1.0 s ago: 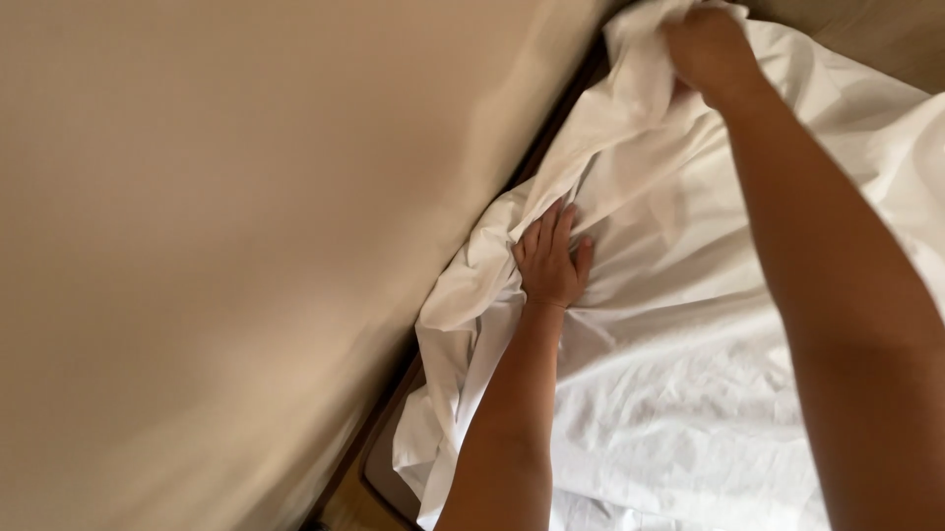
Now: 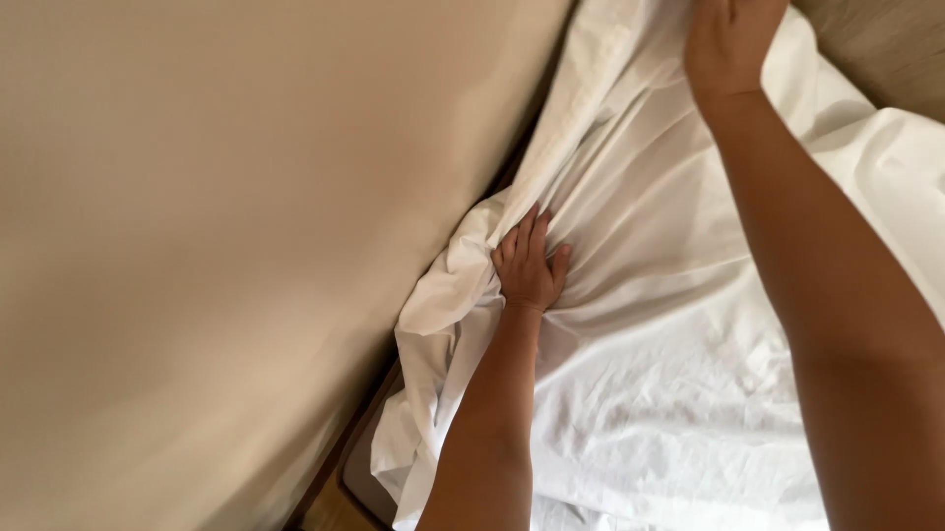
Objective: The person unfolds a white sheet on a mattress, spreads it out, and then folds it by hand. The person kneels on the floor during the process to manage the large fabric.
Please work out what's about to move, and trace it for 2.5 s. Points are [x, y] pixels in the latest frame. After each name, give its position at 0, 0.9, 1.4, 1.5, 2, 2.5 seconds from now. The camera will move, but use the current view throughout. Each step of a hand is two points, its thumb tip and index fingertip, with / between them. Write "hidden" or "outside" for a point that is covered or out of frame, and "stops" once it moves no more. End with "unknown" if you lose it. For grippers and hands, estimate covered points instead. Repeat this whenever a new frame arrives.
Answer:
white bed sheet: [694, 310] [721, 377] [686, 366] [686, 366] [673, 361] [676, 374]
left hand: [570, 248]/[551, 211] [536, 310]/[536, 301] [469, 331]/[442, 310] [459, 337]/[443, 328] [462, 350]/[432, 330] [481, 359]/[485, 350]
right hand: [684, 15]/[688, 17] [538, 298]/[549, 297] [502, 370]/[516, 353] [489, 400]/[507, 383] [508, 385]/[518, 380] [533, 422]/[543, 408]

